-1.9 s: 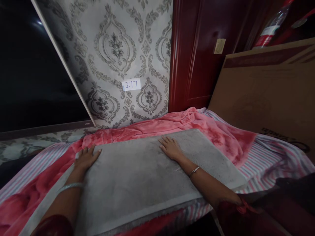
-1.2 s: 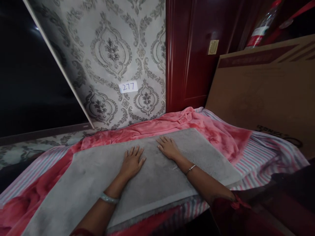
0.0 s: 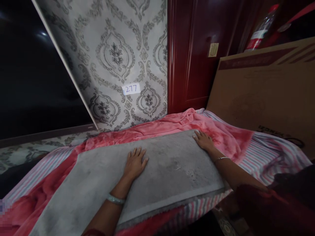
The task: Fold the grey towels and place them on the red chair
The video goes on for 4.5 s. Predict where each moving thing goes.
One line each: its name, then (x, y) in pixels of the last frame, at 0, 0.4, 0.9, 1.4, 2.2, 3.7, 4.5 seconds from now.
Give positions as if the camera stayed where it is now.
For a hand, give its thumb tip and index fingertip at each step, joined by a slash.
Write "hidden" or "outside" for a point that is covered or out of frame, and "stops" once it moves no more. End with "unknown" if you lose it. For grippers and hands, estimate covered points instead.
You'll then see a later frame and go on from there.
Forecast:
right hand: (194, 136)/(195, 132) (166, 150)/(164, 142) (157, 160)/(155, 150) (194, 147)/(193, 140) (169, 167)/(164, 155) (194, 161)/(190, 153) (213, 162)/(209, 154)

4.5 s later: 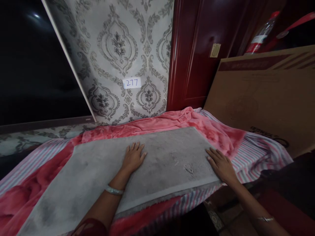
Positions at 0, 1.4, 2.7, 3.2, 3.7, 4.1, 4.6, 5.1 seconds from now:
left hand: (145, 153)/(143, 145) (145, 153)/(143, 145) (145, 153)/(145, 146) (154, 153)/(154, 145) (154, 154)/(155, 145) (132, 147)/(132, 141) (102, 143)/(96, 140) (98, 143)/(89, 143)
right hand: (207, 158)/(204, 151) (180, 166)/(176, 156) (160, 147)/(158, 141) stops

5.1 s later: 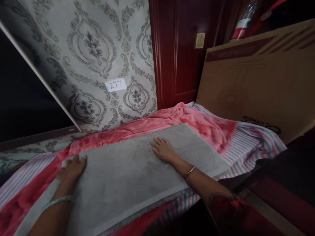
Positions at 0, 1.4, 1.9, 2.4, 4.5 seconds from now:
left hand: (86, 155)/(77, 155) (94, 185)/(95, 172) unknown

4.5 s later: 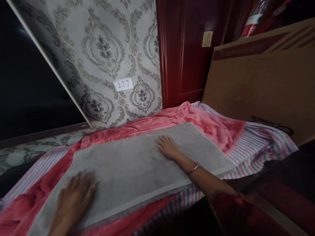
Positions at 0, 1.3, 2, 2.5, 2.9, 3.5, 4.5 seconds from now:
left hand: (89, 187)/(88, 176) (145, 154)/(145, 146) stops
right hand: (157, 146)/(155, 140) (157, 146)/(155, 140) (160, 168)/(156, 157) (199, 144)/(198, 138) (199, 143)/(199, 138) (160, 154)/(157, 145) (185, 135)/(187, 130)

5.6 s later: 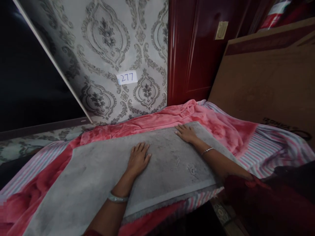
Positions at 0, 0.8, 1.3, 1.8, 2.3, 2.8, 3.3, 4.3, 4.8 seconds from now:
right hand: (175, 132)/(175, 127) (186, 129)/(189, 125) (183, 146)/(184, 138) (177, 181)/(170, 167) (212, 166)/(205, 155) (223, 158)/(220, 148) (223, 158)/(220, 148) (158, 183)/(154, 166) (158, 173)/(153, 159)

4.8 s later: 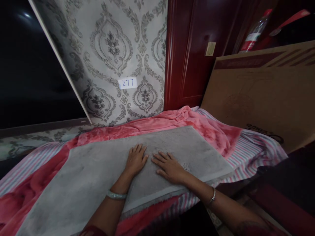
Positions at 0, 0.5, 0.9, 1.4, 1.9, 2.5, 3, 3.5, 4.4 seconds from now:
right hand: (155, 172)/(150, 160) (166, 157)/(162, 147) (171, 152)/(169, 143) (185, 143)/(184, 136) (190, 140)/(191, 135) (162, 154)/(159, 145) (173, 139)/(172, 134) (184, 134)/(185, 130) (154, 144)/(151, 139)

